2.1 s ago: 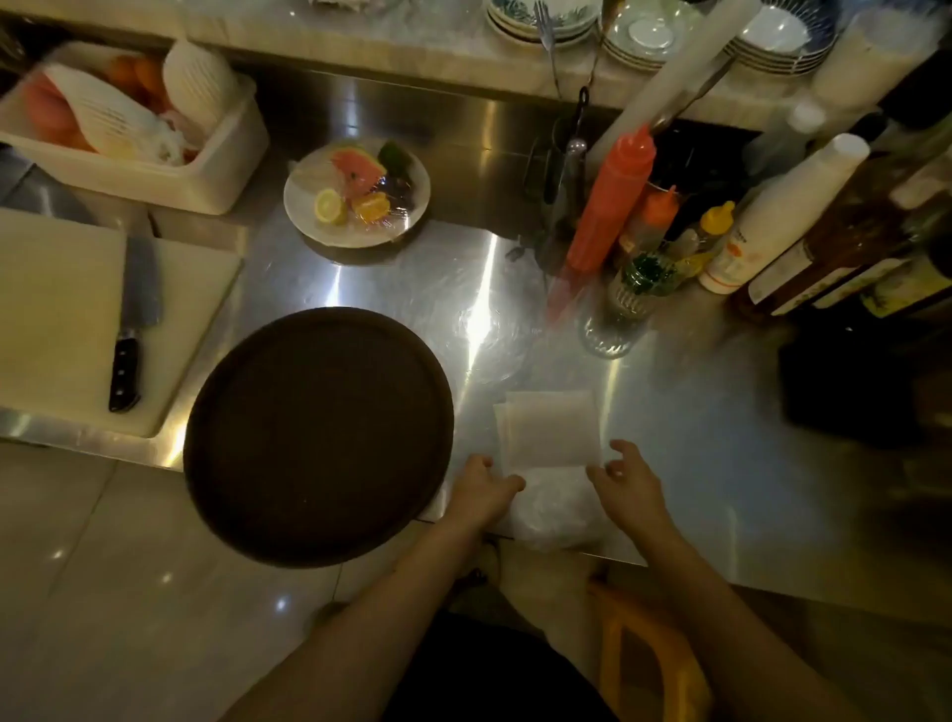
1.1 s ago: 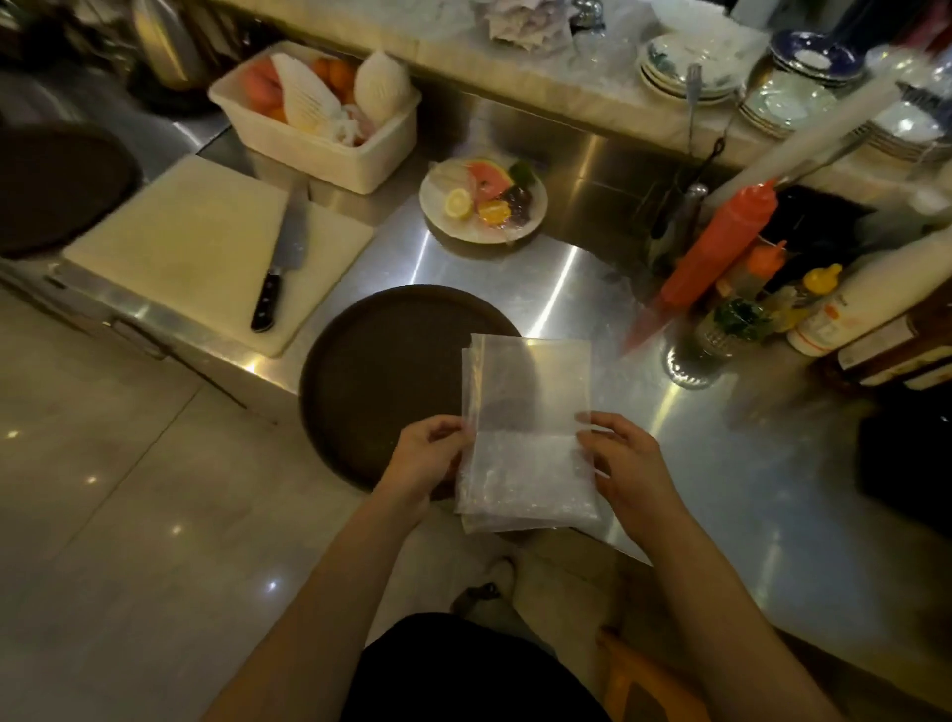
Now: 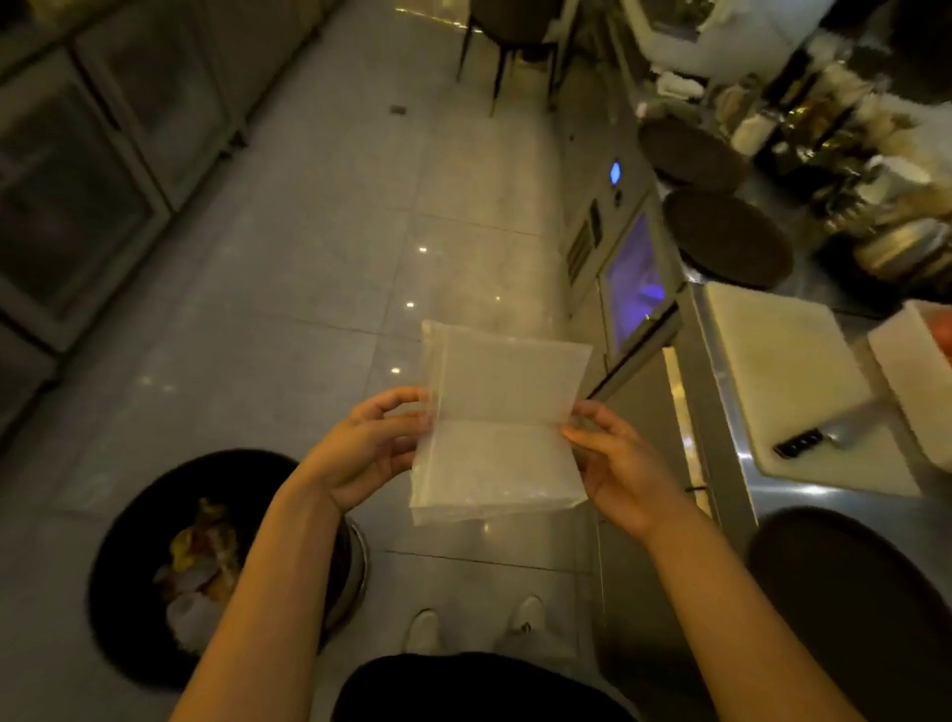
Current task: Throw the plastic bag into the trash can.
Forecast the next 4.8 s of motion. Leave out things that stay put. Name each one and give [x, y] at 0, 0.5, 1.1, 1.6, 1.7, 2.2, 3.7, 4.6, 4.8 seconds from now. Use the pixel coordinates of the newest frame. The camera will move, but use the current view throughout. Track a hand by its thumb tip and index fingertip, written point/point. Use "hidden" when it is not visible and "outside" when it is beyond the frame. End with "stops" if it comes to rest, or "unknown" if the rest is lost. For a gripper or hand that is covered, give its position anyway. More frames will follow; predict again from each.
clear plastic bag: [498, 424] [399, 433] [380, 430] [368, 462] [373, 466] [311, 436] [296, 576] [300, 601] [300, 601]
left hand: [430, 427]/[433, 407] [300, 430]/[318, 415] [344, 403]/[340, 390] [364, 385]/[363, 383] [365, 385]/[365, 385] [252, 439]/[238, 437] [192, 675]/[170, 660] [181, 563]/[175, 562] [177, 534]/[175, 533]
right hand: [559, 431]/[556, 408] [440, 372]/[422, 372] [390, 346]/[374, 328] [365, 368]/[364, 372] [364, 369]/[362, 373] [291, 354]/[286, 353] [277, 553]/[268, 542] [261, 490]/[253, 487] [248, 480]/[242, 473]

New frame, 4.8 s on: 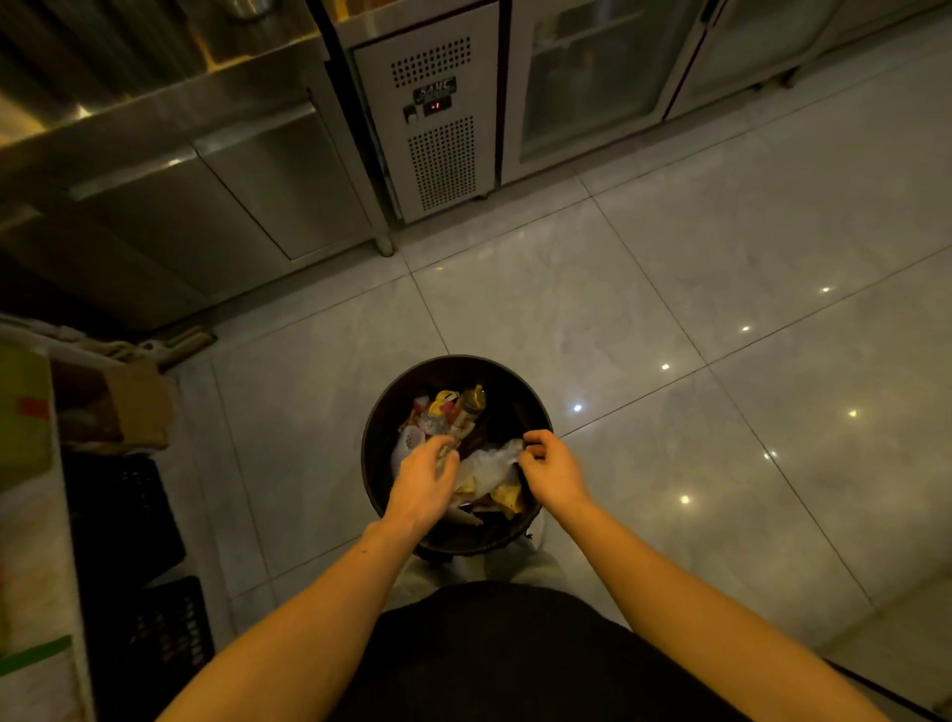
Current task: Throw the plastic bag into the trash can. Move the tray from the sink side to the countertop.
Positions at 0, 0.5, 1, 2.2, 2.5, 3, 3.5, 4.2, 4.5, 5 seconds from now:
left hand: [457, 450]/[456, 437] [478, 455]/[486, 425] [594, 646]/[648, 580] outside outside outside outside outside outside/[936, 695] outside
right hand: [524, 454]/[524, 437] [534, 472]/[560, 443] [646, 699]/[736, 670] outside outside outside outside outside outside outside

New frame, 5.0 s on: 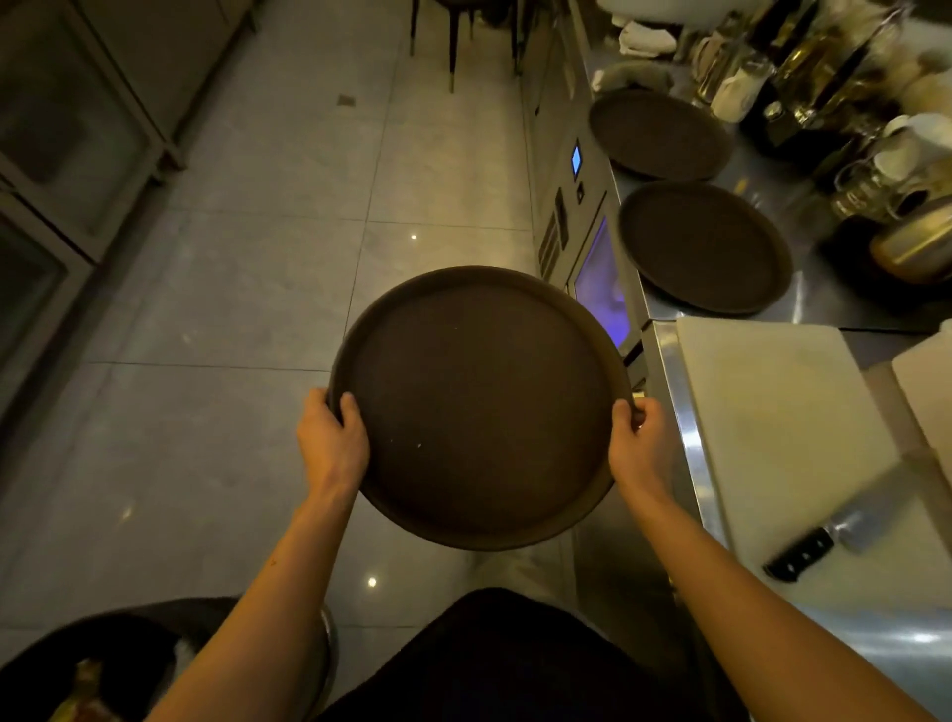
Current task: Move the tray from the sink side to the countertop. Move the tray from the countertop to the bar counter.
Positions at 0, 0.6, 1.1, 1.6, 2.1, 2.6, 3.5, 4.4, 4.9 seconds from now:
round dark brown tray: [480, 406] [604, 284] [639, 241] [664, 228] [703, 238] stops
left hand: [349, 383]/[350, 388] [514, 232]/[505, 236] [568, 187]/[563, 181] [601, 178]/[605, 172] [634, 195]/[631, 192] [633, 203]/[631, 195] [633, 199]/[634, 194] [581, 105]/[581, 93] [605, 96]/[587, 91]
right hand: [626, 393]/[620, 400] [722, 316]/[712, 324] [731, 295]/[729, 303] [747, 280]/[745, 285] [782, 282]/[778, 295] [777, 286]/[779, 302] [735, 283]/[774, 285] [640, 143]/[678, 115] [695, 139]/[728, 132]

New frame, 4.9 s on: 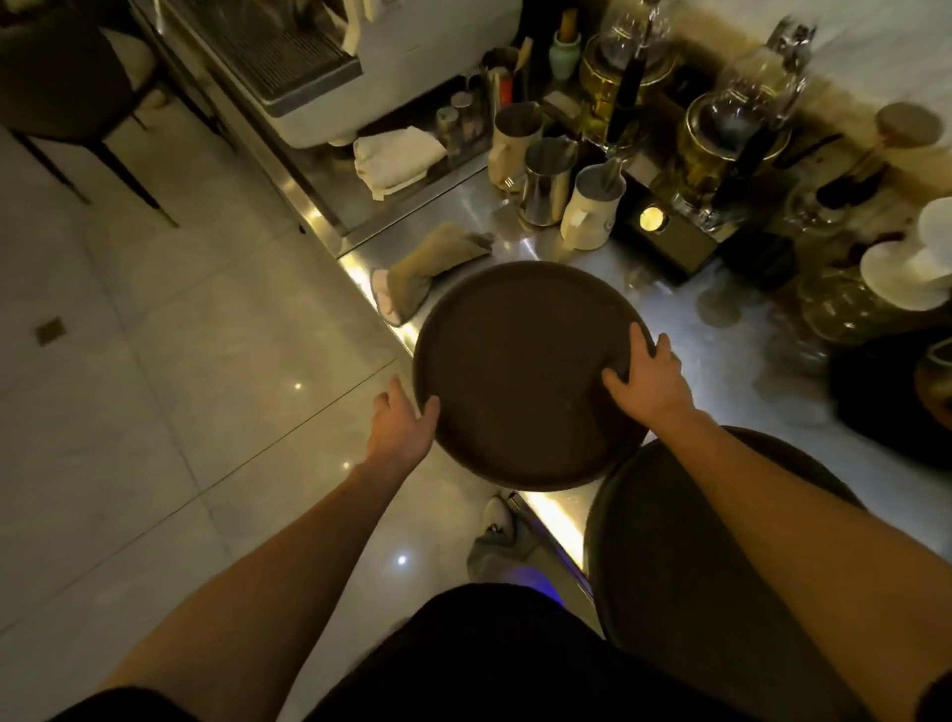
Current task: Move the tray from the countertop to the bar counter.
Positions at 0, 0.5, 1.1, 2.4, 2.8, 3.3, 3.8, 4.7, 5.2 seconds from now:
round dark brown tray: [534, 375] [537, 375] [514, 360] [750, 614] [755, 618] [736, 600] [734, 599] [731, 596] [717, 595]
left hand: [436, 399]/[394, 381] [428, 394]/[417, 393] [386, 349]/[384, 345] [640, 492]/[645, 475] [637, 506]/[638, 489] [621, 491]/[623, 471] [625, 493]/[622, 470] [624, 486]/[619, 463] [623, 474]/[606, 474]
right hand: [604, 373]/[637, 326] [648, 356]/[649, 345] [664, 369]/[653, 354] outside outside outside outside outside [883, 703]/[875, 715]

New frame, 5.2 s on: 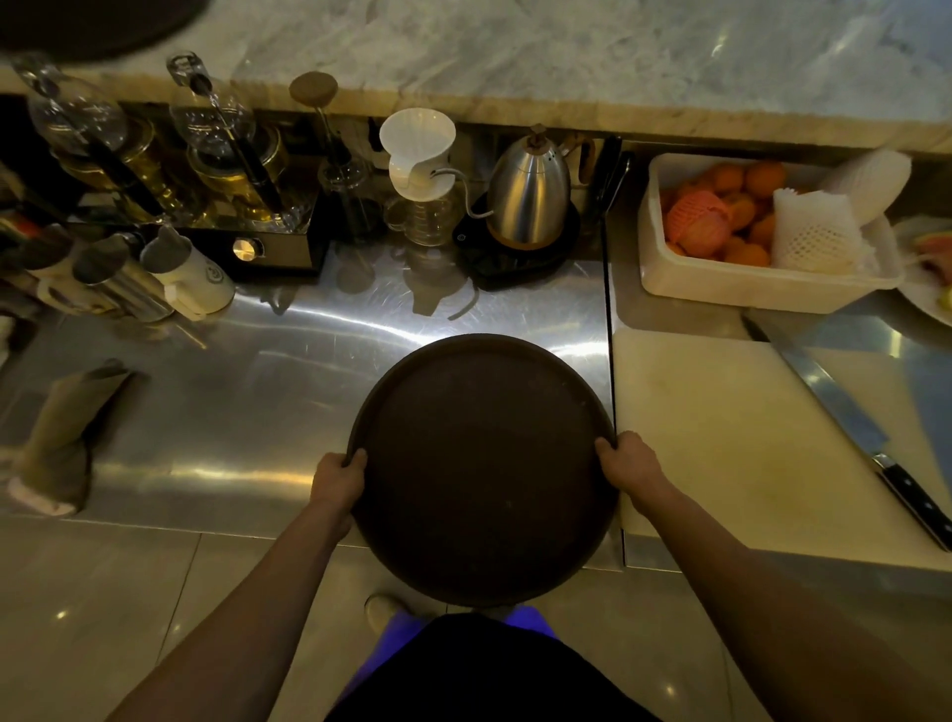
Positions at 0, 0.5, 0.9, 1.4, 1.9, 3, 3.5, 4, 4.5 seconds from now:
round dark brown tray: [482, 469] [451, 451] [354, 487] [14, 597] outside outside outside [115, 9] [113, 18]
left hand: [360, 450]/[360, 460] [304, 441]/[309, 454] [168, 486]/[176, 493] outside outside outside outside [2, 8]/[3, 10] [3, 17]/[9, 20]
right hand: [600, 438]/[610, 447] [582, 396]/[578, 412] [508, 410]/[505, 421] [221, 456]/[234, 462] [65, 384]/[83, 385] outside outside outside outside/[221, 5]

